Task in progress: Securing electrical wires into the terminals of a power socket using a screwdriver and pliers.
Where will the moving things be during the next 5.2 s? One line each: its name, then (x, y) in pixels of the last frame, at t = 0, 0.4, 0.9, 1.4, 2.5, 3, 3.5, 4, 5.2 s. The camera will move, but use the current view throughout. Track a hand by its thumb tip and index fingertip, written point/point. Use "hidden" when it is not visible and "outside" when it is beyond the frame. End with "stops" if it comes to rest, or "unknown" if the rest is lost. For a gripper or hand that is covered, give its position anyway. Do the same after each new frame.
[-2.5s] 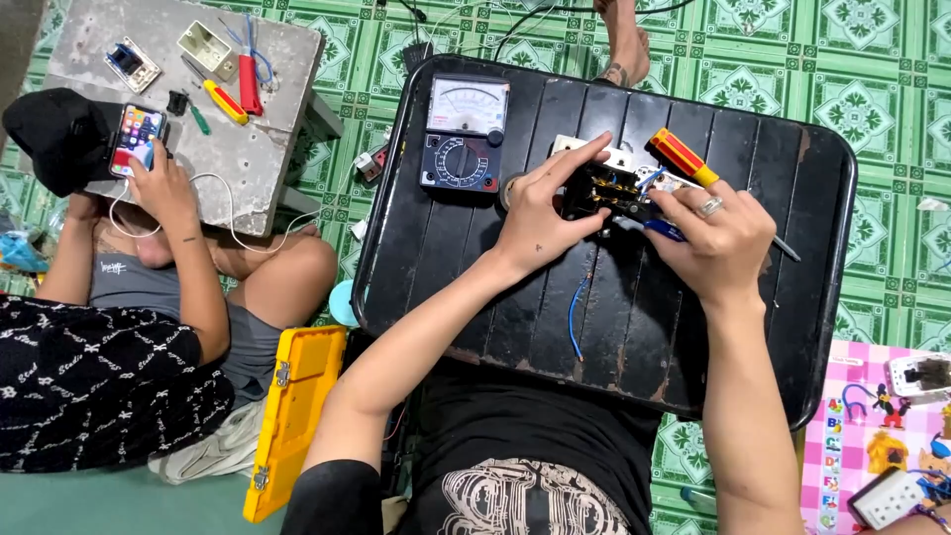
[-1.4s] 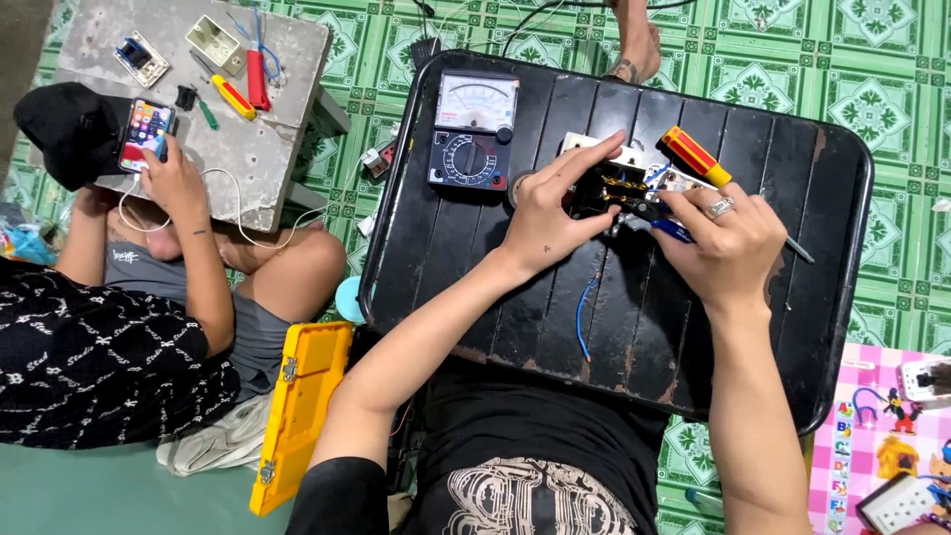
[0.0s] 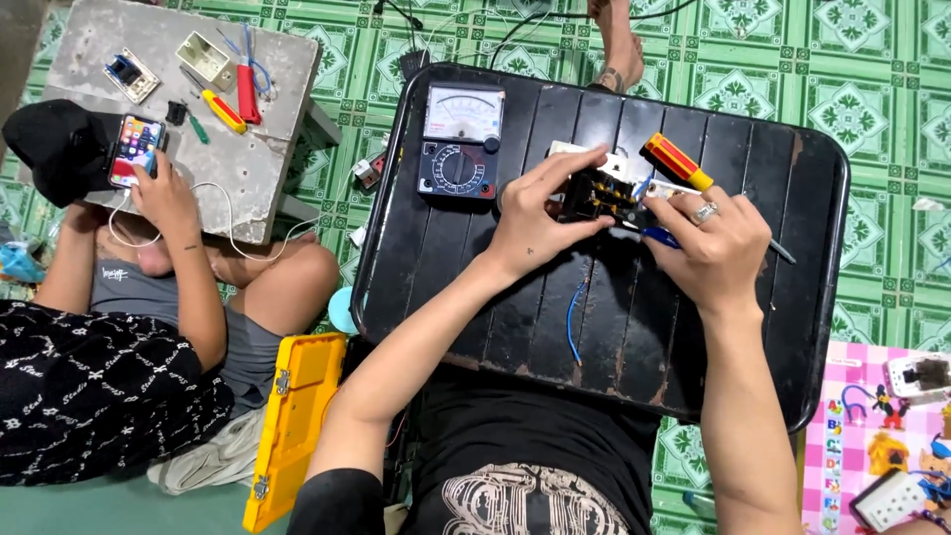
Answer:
black socket base with brass terminals: (599, 195) (598, 193) (593, 190) (586, 182) (584, 183) (593, 192) stops
blue-handled cutting pliers: (654, 233) (654, 233) (650, 239) (624, 263) (652, 240) (651, 230) (654, 231) (648, 231) (670, 229)
left hand: (613, 216)/(606, 147) (608, 218)/(607, 154) (601, 212)/(595, 157) (589, 199)/(583, 150) (590, 210)/(582, 150) (603, 212)/(603, 157) (608, 215)/(614, 168) (595, 225)/(600, 171) (600, 216)/(595, 187)
right hand: (651, 215)/(654, 202) (662, 230)/(655, 195) (660, 235)/(649, 205) (635, 268)/(622, 242) (647, 237)/(644, 203) (631, 219)/(642, 192) (645, 218)/(649, 191) (648, 226)/(649, 197) (667, 221)/(661, 186)

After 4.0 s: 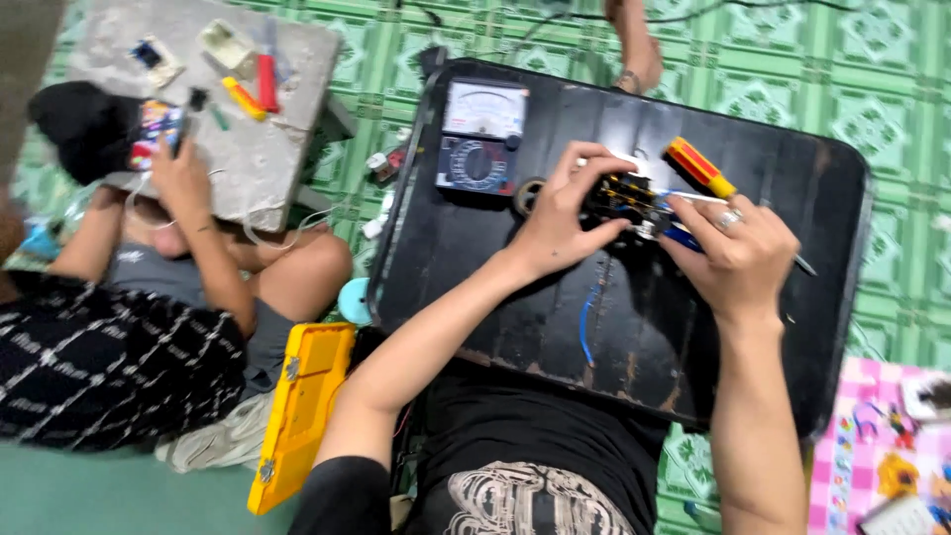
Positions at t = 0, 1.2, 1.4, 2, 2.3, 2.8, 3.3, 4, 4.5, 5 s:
black socket base with brass terminals: (621, 198) (617, 199) (617, 196) (624, 198) (622, 196) (623, 196) (623, 197) (617, 195) (602, 180) (628, 194)
blue-handled cutting pliers: (673, 233) (695, 233) (695, 234) (694, 235) (693, 235) (691, 235) (690, 235) (693, 236) (687, 245) (673, 255)
short blue wire: hidden (663, 198) (663, 195) (669, 188) (666, 187) (666, 186) (666, 187) (664, 194) (673, 170) (718, 183)
left hand: (620, 226)/(630, 170) (625, 216)/(622, 187) (620, 214)/(621, 183) (618, 217)/(628, 182) (612, 216)/(628, 181) (611, 213)/(627, 180) (612, 215)/(628, 180) (609, 212)/(623, 180) (577, 190)/(587, 157) (601, 204)/(611, 167)
right hand: (673, 229)/(676, 199) (692, 225)/(688, 188) (691, 223)/(687, 188) (691, 227)/(684, 191) (690, 227)/(683, 192) (688, 230)/(679, 192) (689, 232)/(679, 192) (691, 226)/(689, 193) (678, 214)/(684, 205) (637, 227)/(663, 242)

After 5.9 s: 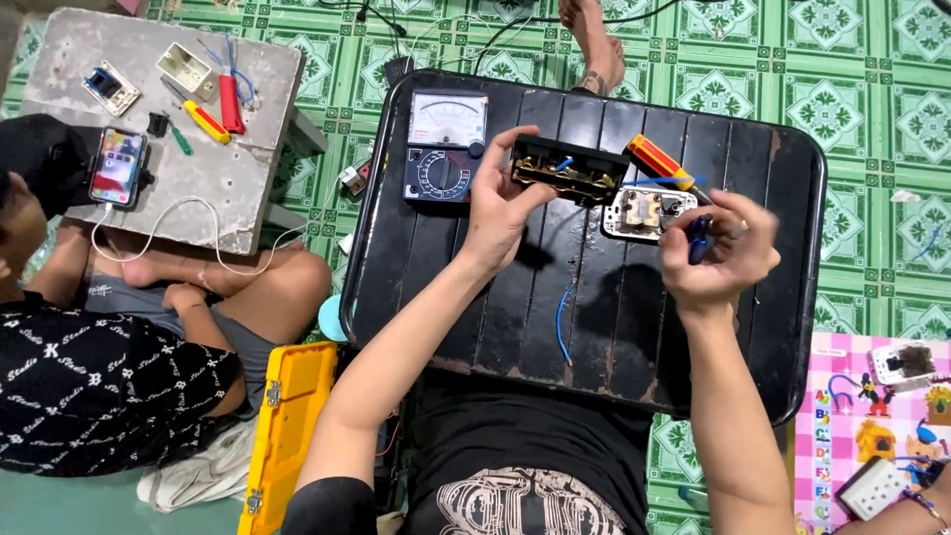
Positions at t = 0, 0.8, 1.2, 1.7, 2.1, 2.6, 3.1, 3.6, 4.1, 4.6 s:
black socket base with brass terminals: (569, 168) (575, 181) (579, 187) (576, 187) (576, 197) (575, 198) (550, 173) (557, 191) (578, 184) (584, 183)
blue-handled cutting pliers: (697, 238) (627, 231) (630, 241) (630, 240) (628, 242) (632, 233) (654, 232) (640, 241) (628, 243) (627, 240)
short blue wire: (655, 181) (575, 262) (593, 245) (542, 214) (501, 188) (554, 161) (587, 270) (548, 284) (580, 248) (566, 218)
left hand: (558, 187)/(533, 131) (561, 176)/(562, 135) (565, 195)/(551, 156) (569, 206)/(547, 176) (574, 207)/(554, 189) (571, 197)/(572, 197) (522, 173)/(520, 134) (539, 175)/(562, 132) (556, 186)/(557, 133) (565, 194)/(560, 154)
right hand: (669, 226)/(715, 192) (613, 228)/(621, 191) (612, 228)/(621, 192) (617, 230)/(629, 196) (617, 233)/(624, 197) (628, 225)/(630, 193) (638, 214)/(656, 179) (621, 231)/(634, 198) (612, 237)/(623, 204) (614, 229)/(625, 193)

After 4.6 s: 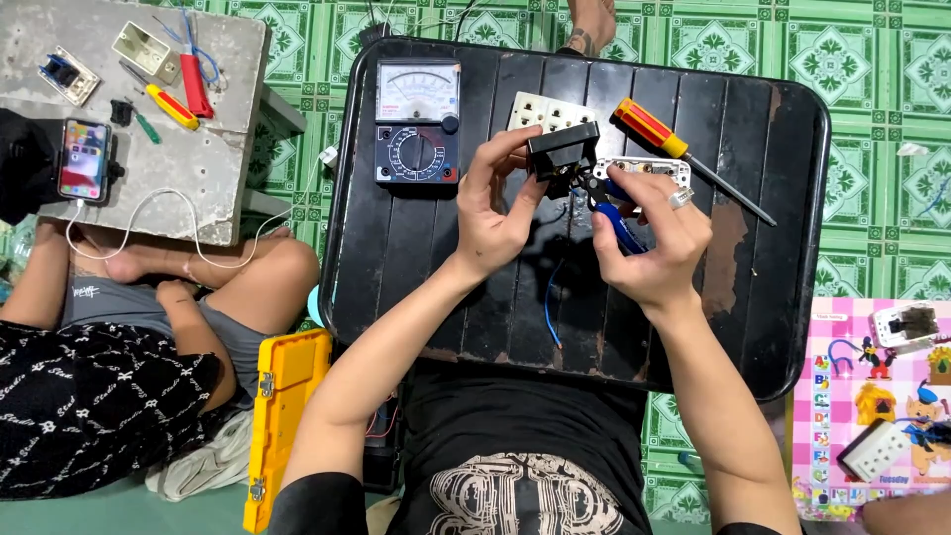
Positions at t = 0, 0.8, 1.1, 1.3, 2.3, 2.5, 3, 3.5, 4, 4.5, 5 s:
black socket base with brass terminals: (563, 158) (574, 160) (573, 162) (578, 169) (561, 175) (561, 168) (563, 169) (556, 169) (559, 163) (556, 158) (545, 154)
blue-handled cutting pliers: (611, 217) (621, 211) (621, 208) (624, 205) (620, 208) (622, 208) (614, 214) (609, 209) (608, 205) (610, 202) (630, 206)
short blue wire: (545, 195) (518, 142) (513, 143) (502, 144) (519, 136) (542, 145) (553, 146) (564, 146) (557, 147) hidden hidden
left hand: (544, 170)/(535, 126) (553, 176)/(569, 174) (551, 174)/(571, 174) (556, 176)/(573, 176) (551, 175)/(545, 166) (543, 172)/(526, 170) (542, 171)/(524, 180) (551, 175)/(538, 179) (548, 175)/(541, 177) (551, 179)/(527, 155) (522, 166)/(497, 125)
right hand: (597, 206)/(608, 166) (607, 198)/(616, 161) (610, 198)/(615, 166) (611, 196)/(619, 163) (605, 200)/(614, 163) (608, 200)/(620, 160) (598, 205)/(611, 165) (597, 200)/(612, 160) (599, 204)/(604, 164) (604, 204)/(608, 163) (620, 199)/(629, 153)

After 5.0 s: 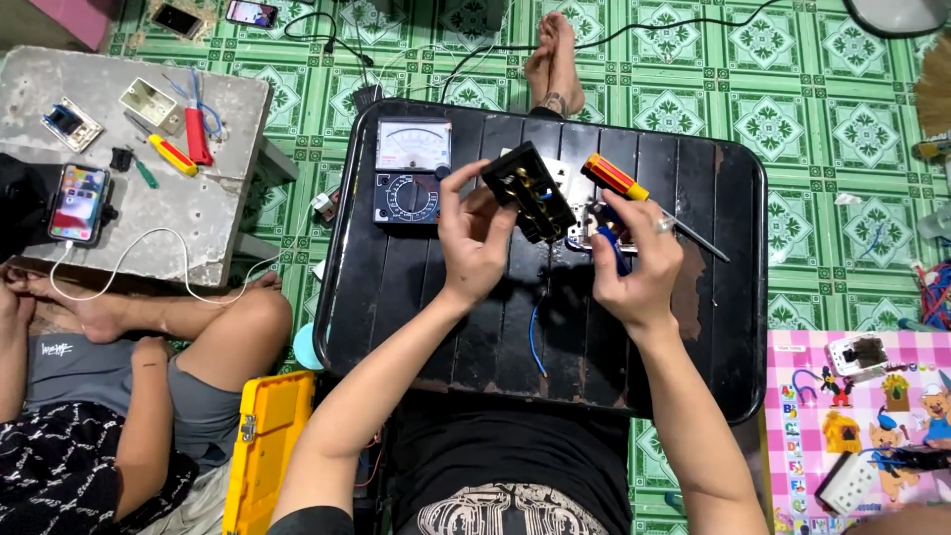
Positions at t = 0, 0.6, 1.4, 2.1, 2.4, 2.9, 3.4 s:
black socket base with brass terminals: (529, 193) (550, 224) (511, 202) (538, 208) (546, 201) (543, 199) (541, 211)
blue-handled cutting pliers: (606, 238) (600, 263) (595, 245) (603, 245) (607, 245) (594, 237) (581, 241)
short blue wire: hidden (549, 317) (551, 292) stops
left hand: (509, 204)/(486, 168) (525, 211)/(533, 164) (513, 191)/(535, 156) (551, 246)/(531, 176) (544, 226)/(544, 163) (529, 217)/(543, 184) (524, 230)/(542, 205)
right hand: (597, 232)/(602, 192) (549, 283)/(563, 247) (572, 249)/(576, 216) (579, 234)/(592, 206) (581, 234)/(597, 203) (584, 225)/(595, 199) (578, 238)/(581, 212)

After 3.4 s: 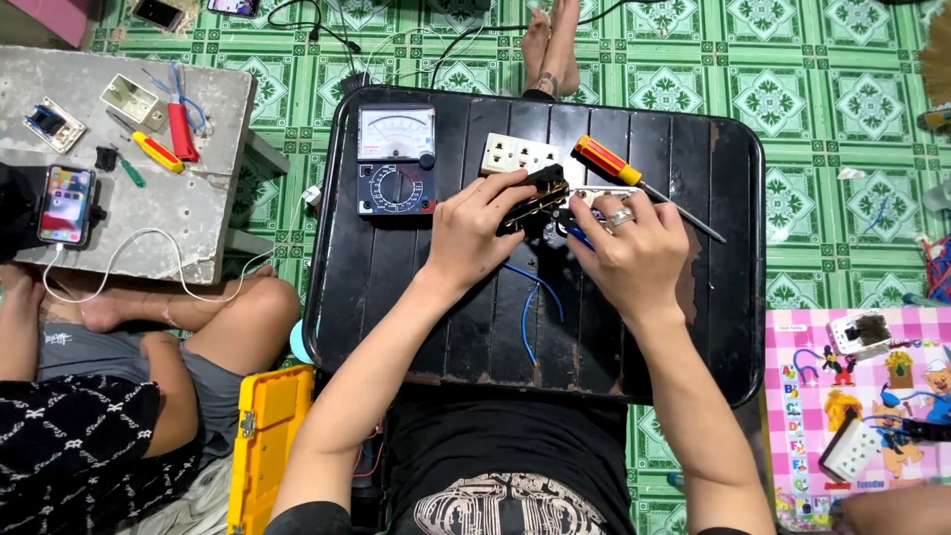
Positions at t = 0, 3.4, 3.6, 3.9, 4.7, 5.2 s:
black socket base with brass terminals: (533, 198) (544, 236) (544, 236) (544, 236) (540, 231) (544, 225)
blue-handled cutting pliers: (576, 227) (552, 205) (555, 203) (557, 207) (633, 169) (641, 165)
right hand: (574, 225)/(576, 198) (540, 201)/(552, 173) (540, 203)/(549, 174) (551, 214)/(559, 177) (632, 175)/(639, 170) (641, 167)/(680, 159)

